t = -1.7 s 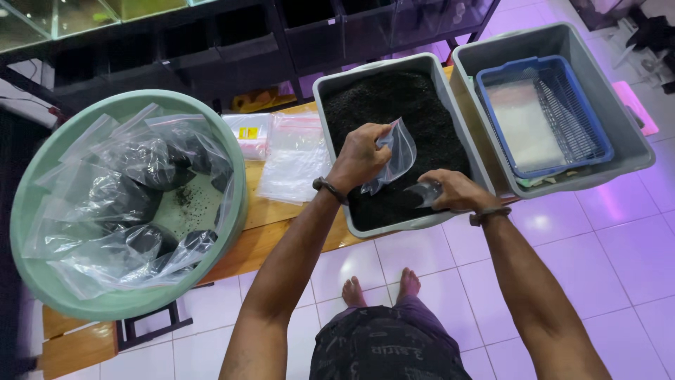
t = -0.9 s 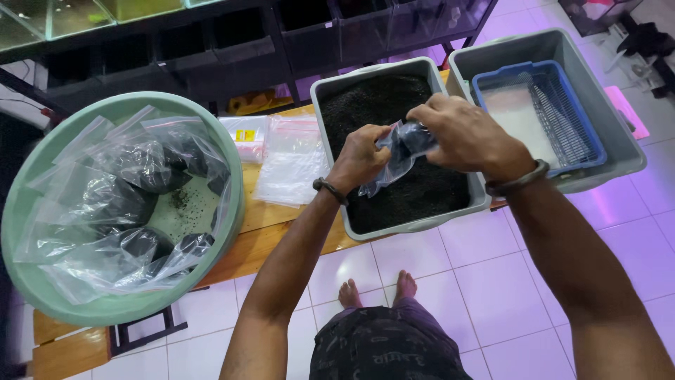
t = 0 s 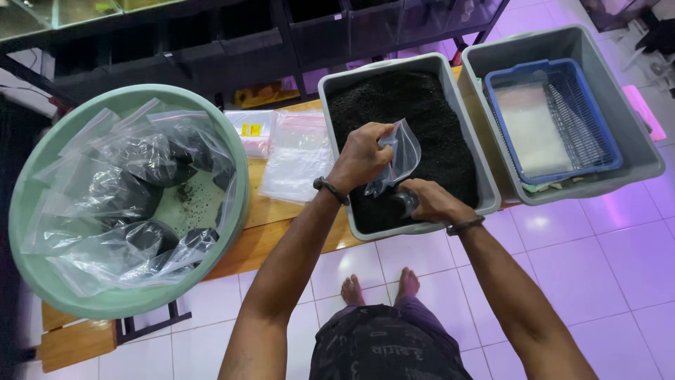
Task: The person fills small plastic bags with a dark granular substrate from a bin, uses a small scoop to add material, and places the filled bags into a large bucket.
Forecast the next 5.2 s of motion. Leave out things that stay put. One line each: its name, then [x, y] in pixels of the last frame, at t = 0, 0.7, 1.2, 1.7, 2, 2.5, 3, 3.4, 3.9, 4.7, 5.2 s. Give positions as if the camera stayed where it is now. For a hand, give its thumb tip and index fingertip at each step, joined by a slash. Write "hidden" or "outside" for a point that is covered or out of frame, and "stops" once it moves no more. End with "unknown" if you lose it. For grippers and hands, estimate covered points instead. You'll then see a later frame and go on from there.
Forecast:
small clear plastic scoop: [407, 201] [465, 135] [423, 132] [419, 203] [407, 202] [469, 149] [410, 139] [458, 149] [403, 208] [423, 140] [460, 158]
right hand: [410, 212]/[395, 189] [475, 162]/[467, 118] [440, 148]/[416, 112] [432, 214]/[419, 192] [409, 218]/[398, 195] [471, 176]/[456, 134] [435, 146]/[402, 121] [474, 168]/[458, 130] [404, 219]/[387, 188] [441, 152]/[413, 127] [470, 178]/[462, 145]

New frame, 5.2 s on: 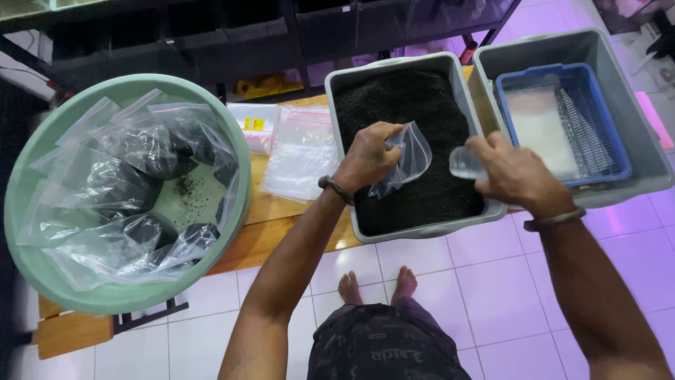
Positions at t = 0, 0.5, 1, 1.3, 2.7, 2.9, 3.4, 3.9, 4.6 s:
small clear plastic scoop: [468, 163] [416, 209] [466, 173] [458, 132] [433, 194] [470, 174] [425, 142] [466, 184] [418, 205]
right hand: [478, 184]/[471, 149] [422, 221]/[406, 198] [459, 198]/[455, 151] [466, 158]/[450, 111] [436, 215]/[424, 180] [463, 200]/[456, 155] [450, 154]/[417, 130] [481, 201]/[468, 169] [423, 223]/[406, 197]

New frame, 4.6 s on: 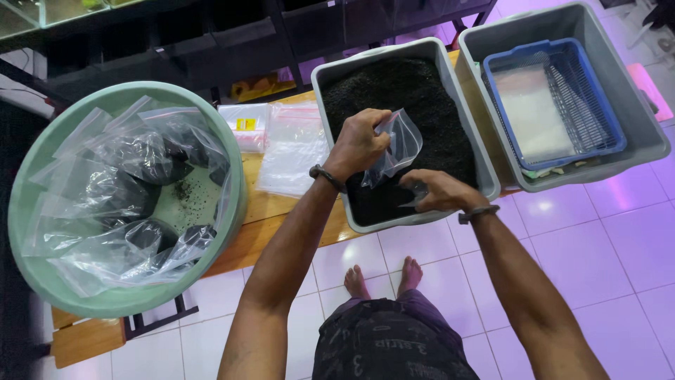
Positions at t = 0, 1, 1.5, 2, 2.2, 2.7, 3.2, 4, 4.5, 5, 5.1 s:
small clear plastic scoop: [413, 192] [420, 122] [420, 184] [429, 178] [458, 148] [408, 131] [452, 161] [457, 152] [408, 134] [453, 169] [431, 185]
left hand: [385, 134]/[396, 111] [393, 135]/[403, 116] [388, 137]/[398, 121] [391, 142]/[402, 127] [391, 142]/[403, 127] [392, 139]/[401, 127] stops
right hand: [419, 209]/[401, 184] [443, 125]/[408, 107] [436, 193]/[418, 173] [433, 200]/[422, 167] [458, 175]/[452, 132] [427, 139]/[400, 120] [469, 170]/[445, 152] [456, 178]/[451, 136] [435, 138]/[402, 121] [472, 178]/[447, 157] [450, 192]/[425, 175]

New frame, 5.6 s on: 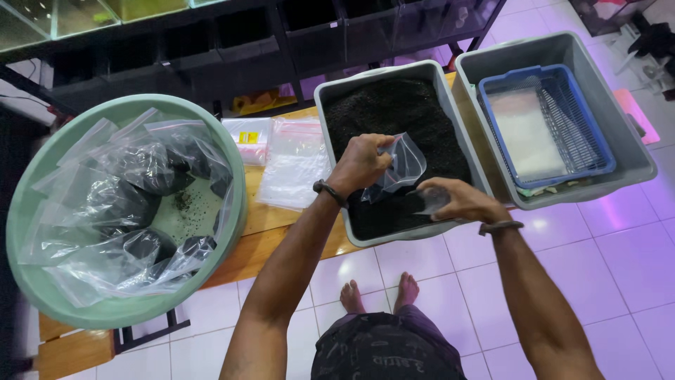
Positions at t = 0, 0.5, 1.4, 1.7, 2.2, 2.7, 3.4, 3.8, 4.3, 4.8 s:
small clear plastic scoop: [430, 199] [441, 141] [407, 211] [414, 207] [460, 148] [432, 140] [407, 209] [454, 182] [407, 157] [433, 172]
right hand: [435, 225]/[418, 193] [453, 161]/[431, 123] [415, 221]/[397, 196] [418, 225]/[401, 196] [465, 174]/[452, 128] [455, 144]/[417, 126] [410, 222]/[394, 196] [455, 208]/[445, 166] [430, 162]/[399, 142] [447, 178]/[425, 159]

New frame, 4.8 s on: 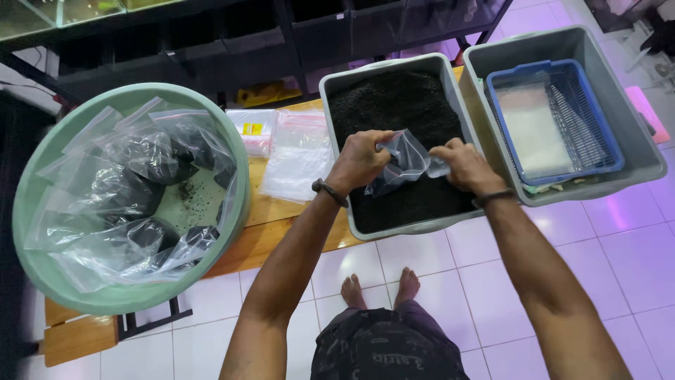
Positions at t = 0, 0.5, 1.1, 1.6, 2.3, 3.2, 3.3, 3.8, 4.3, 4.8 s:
small clear plastic scoop: [437, 167] [429, 186] [423, 143] [463, 164] [436, 194] [450, 135] [471, 151] [409, 204] [457, 182] [424, 138]
right hand: [451, 173]/[430, 153] [430, 203]/[421, 170] [446, 154]/[407, 131] [481, 180]/[456, 149] [441, 219]/[427, 185] [470, 150]/[440, 116] [488, 168]/[466, 131] [414, 215]/[397, 194] [458, 209]/[448, 167] [448, 152]/[413, 133]

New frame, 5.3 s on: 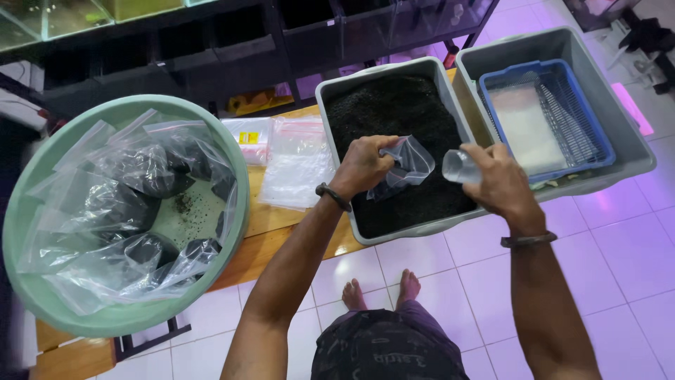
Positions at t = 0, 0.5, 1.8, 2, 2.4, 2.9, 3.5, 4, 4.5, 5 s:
clear zip bag with dark substrate: [405, 168] [403, 167] [405, 155] [400, 152] [378, 149] [373, 158] [418, 152] [421, 147] [427, 149] [428, 149]
small clear plastic scoop: [461, 167] [413, 196] stops
left hand: [392, 155]/[403, 134] [393, 158]/[405, 140] [376, 126]/[382, 130] [372, 130]/[381, 134] [336, 133]/[348, 135] [331, 141]/[344, 139] [389, 133]/[399, 132] [405, 147]/[401, 125] [401, 134]/[403, 134] [407, 133]/[409, 131]
right hand: [464, 186]/[462, 149] [402, 186]/[402, 180] [442, 143]/[442, 142] [439, 137]/[438, 138] [411, 132]/[409, 132] [407, 137]/[406, 138] [451, 137]/[451, 136] [451, 136]/[448, 132] [460, 130]/[456, 127] [460, 131]/[460, 128]

